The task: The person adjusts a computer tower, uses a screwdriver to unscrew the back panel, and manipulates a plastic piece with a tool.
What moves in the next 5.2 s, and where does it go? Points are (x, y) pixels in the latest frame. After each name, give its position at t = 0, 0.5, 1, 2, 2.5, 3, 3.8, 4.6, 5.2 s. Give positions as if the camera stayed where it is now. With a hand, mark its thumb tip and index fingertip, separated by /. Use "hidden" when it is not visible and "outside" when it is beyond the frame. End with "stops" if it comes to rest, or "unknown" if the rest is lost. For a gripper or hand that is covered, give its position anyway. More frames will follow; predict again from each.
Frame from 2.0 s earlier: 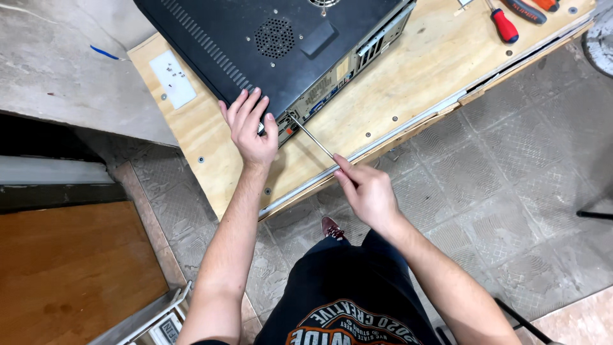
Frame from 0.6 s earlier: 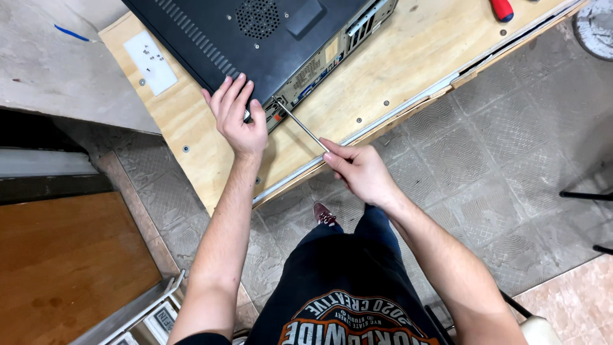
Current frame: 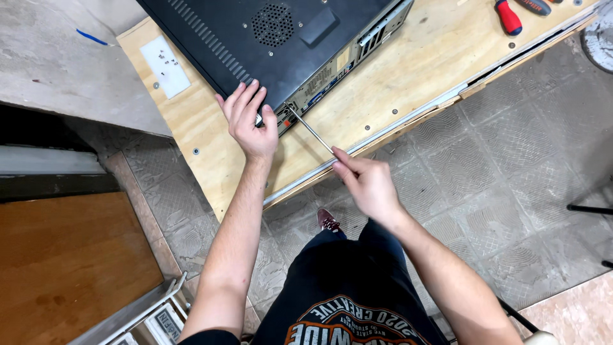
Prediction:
long screwdriver with translucent red handle: (329, 149) (329, 144) (328, 144) (449, 73) (460, 24) (456, 36) outside outside outside
left hand: (266, 103)/(266, 90) (267, 103)/(267, 89) (267, 104)/(267, 89) (391, 11)/outside (391, 10)/outside (392, 13)/outside outside outside outside
right hand: (337, 164)/(334, 149) (334, 166)/(332, 148) (337, 159)/(333, 143) (450, 97)/(444, 77) (456, 58)/(449, 42) (455, 70)/(448, 56) (498, 21)/(496, 16) outside outside

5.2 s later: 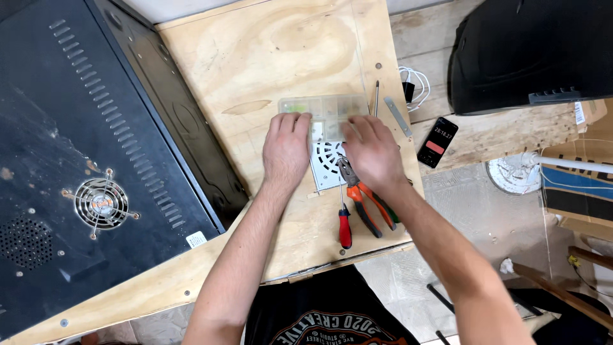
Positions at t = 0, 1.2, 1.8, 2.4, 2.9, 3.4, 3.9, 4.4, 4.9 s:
small metal screw: hidden hidden hidden hidden hidden (341, 126) (339, 151) (345, 149) (343, 136)
left hand: (302, 128)/(309, 118) (303, 126)/(310, 111) (302, 128)/(308, 113) (304, 124)/(309, 105) (304, 123)/(309, 103) (314, 148)/(318, 134) (337, 157)/(340, 148) (342, 153)/(341, 146) (341, 141)/(341, 129)
right hand: (346, 136)/(348, 126) (348, 110)/(338, 105) (346, 117)/(338, 110) (354, 133)/(354, 130) (360, 130)/(354, 132) (349, 131)/(346, 130) (343, 154)/(342, 153) (351, 151)/(349, 149) (363, 146)/(361, 139)

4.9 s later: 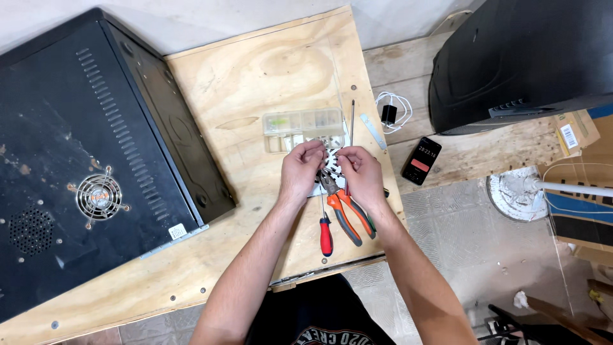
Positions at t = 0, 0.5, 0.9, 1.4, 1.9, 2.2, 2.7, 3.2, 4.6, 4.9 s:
long screwdriver with translucent red handle: (351, 147) (351, 151) (358, 147) (250, 266) (221, 314) (226, 329) (239, 340) (228, 325) (199, 288) (197, 290)
small metal screw: (324, 149) (321, 168) (289, 189) (246, 218) (197, 250) (204, 253) (208, 269) (200, 247) (196, 209) (194, 214)
left hand: (322, 154)/(322, 143) (320, 166)/(319, 160) (299, 191)/(297, 183) (221, 240)/(224, 231) (192, 257)/(196, 244) (200, 258)/(206, 244) (207, 273)/(210, 262) (199, 250)/(203, 242) (196, 211)/(200, 211) (192, 214)/(196, 214)
right hand: (342, 158)/(340, 151) (343, 166)/(350, 154) (359, 168)/(363, 163) (269, 278)/(265, 271) (241, 324)/(239, 318) (246, 337)/(243, 330) outside/(258, 340) (251, 335)/(249, 326) (214, 303)/(223, 284) (208, 304)/(220, 280)

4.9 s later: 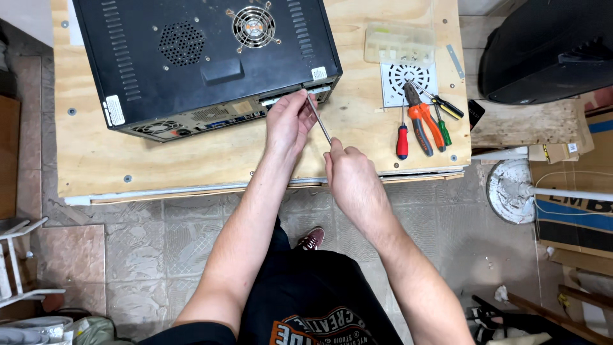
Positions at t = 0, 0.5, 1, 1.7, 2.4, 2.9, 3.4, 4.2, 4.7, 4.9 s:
long screwdriver with translucent red handle: (326, 135) (322, 133) (323, 134) (327, 135) (328, 134) (330, 132) (332, 131) (336, 144) stops
left hand: (305, 88)/(305, 92) (303, 87)/(303, 88) (300, 87)/(305, 85) (301, 86)/(306, 83) (302, 86)/(307, 84) (304, 85)/(309, 83) (305, 85)/(310, 84) (311, 95)/(316, 92) stops
right hand: (328, 153)/(333, 142) (325, 159)/(328, 145) (327, 164)/(331, 148) (331, 163)/(334, 147) (334, 162)/(337, 146) (336, 161)/(339, 145) (338, 157)/(340, 140) (337, 149)/(341, 139) (345, 152)/(337, 144) (335, 164)/(342, 141)

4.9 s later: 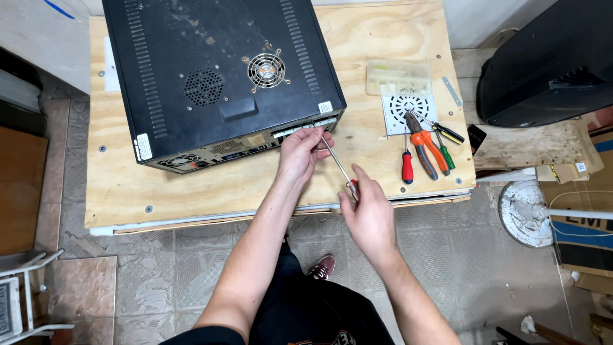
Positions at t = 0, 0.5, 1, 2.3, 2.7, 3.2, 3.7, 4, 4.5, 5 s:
long screwdriver with translucent red handle: (342, 170) (338, 166) (333, 170) (327, 173) (323, 175) (328, 172) (333, 169) (336, 168) (336, 170) (341, 174)
left hand: (319, 127)/(322, 129) (306, 125)/(304, 109) (311, 122)/(302, 109) (302, 122)/(298, 109) (304, 121)/(301, 111) (306, 121)/(303, 111) stops
right hand: (342, 191)/(348, 170) (341, 188)/(339, 171) (339, 187)/(335, 174) (327, 186)/(329, 179) (328, 181)/(321, 177) (331, 186)/(337, 181) (334, 186)/(344, 180) (339, 183)/(347, 175) (334, 186)/(347, 174) (338, 191)/(350, 184)

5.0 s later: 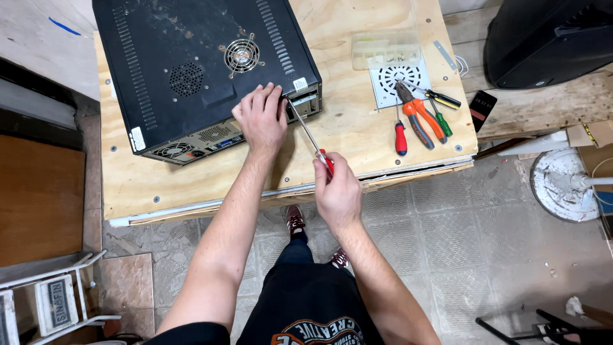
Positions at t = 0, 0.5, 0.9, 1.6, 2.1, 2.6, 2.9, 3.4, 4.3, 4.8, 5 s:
left hand: (286, 97)/(279, 86) (286, 95)/(280, 85) (287, 96)/(280, 86) (287, 97)/(281, 87) (300, 102)/(280, 86) (305, 103)/(279, 86) (305, 104)/(280, 85) (295, 120)/(292, 111) (298, 121)/(303, 121) (303, 126)/(305, 124) (302, 126)/(303, 126)
right hand: (314, 162)/(326, 154) (322, 166)/(331, 159) (319, 167)/(330, 157) (326, 163)/(337, 161) (321, 164)/(331, 170) (318, 162)/(330, 156) (323, 157)/(323, 164) (327, 150)/(318, 170) (310, 172)/(320, 154) (311, 169)/(321, 149) (317, 165)/(312, 154)

